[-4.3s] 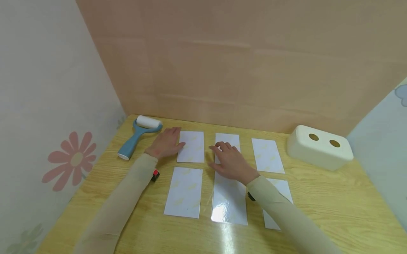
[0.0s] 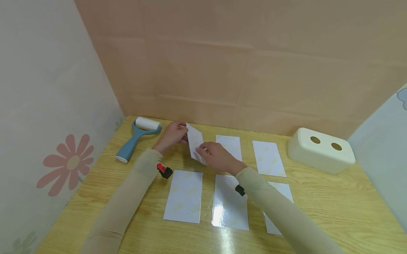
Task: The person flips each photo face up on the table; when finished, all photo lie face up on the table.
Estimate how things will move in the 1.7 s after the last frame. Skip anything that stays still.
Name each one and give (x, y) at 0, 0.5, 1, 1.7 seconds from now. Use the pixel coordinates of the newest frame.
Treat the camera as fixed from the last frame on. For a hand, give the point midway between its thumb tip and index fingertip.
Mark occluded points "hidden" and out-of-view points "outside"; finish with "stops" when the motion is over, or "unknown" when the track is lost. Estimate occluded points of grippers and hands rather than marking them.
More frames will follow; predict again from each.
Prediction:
photo of a man in a suit: (195, 143) (197, 140) (200, 143) (199, 133)
left hand: (190, 128) (194, 125) (198, 130) (193, 131)
right hand: (199, 151) (198, 148) (205, 137) (213, 131)

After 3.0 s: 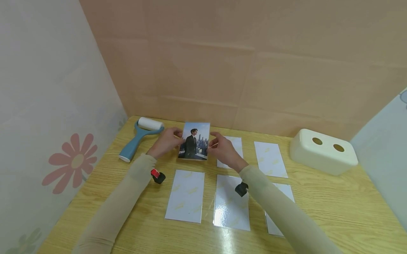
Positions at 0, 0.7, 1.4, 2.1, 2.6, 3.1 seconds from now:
photo of a man in a suit: (195, 141) (194, 147) (193, 149) (197, 154) stops
left hand: (186, 136) (184, 145) (182, 144) (199, 135) (209, 136) (216, 137)
right hand: (211, 142) (210, 149) (211, 148) (219, 144) (229, 145) (239, 149)

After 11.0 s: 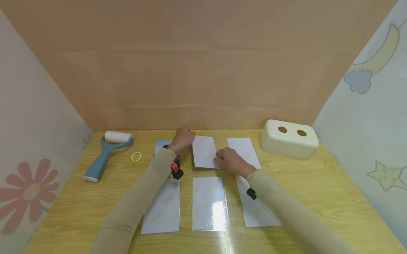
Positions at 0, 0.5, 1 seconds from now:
left hand: (193, 137) (198, 133) (203, 130)
right hand: (218, 161) (213, 154) (210, 150)

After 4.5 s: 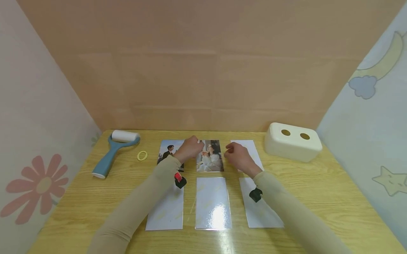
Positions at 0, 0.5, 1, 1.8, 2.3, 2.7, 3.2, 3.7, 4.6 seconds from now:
left hand: (204, 146) (214, 146) (224, 148) (236, 149) (240, 153) (237, 158) (238, 158) (240, 156) (240, 160)
right hand: (230, 151) (239, 147) (254, 149) (267, 158) (269, 167) (267, 167) (271, 169) stops

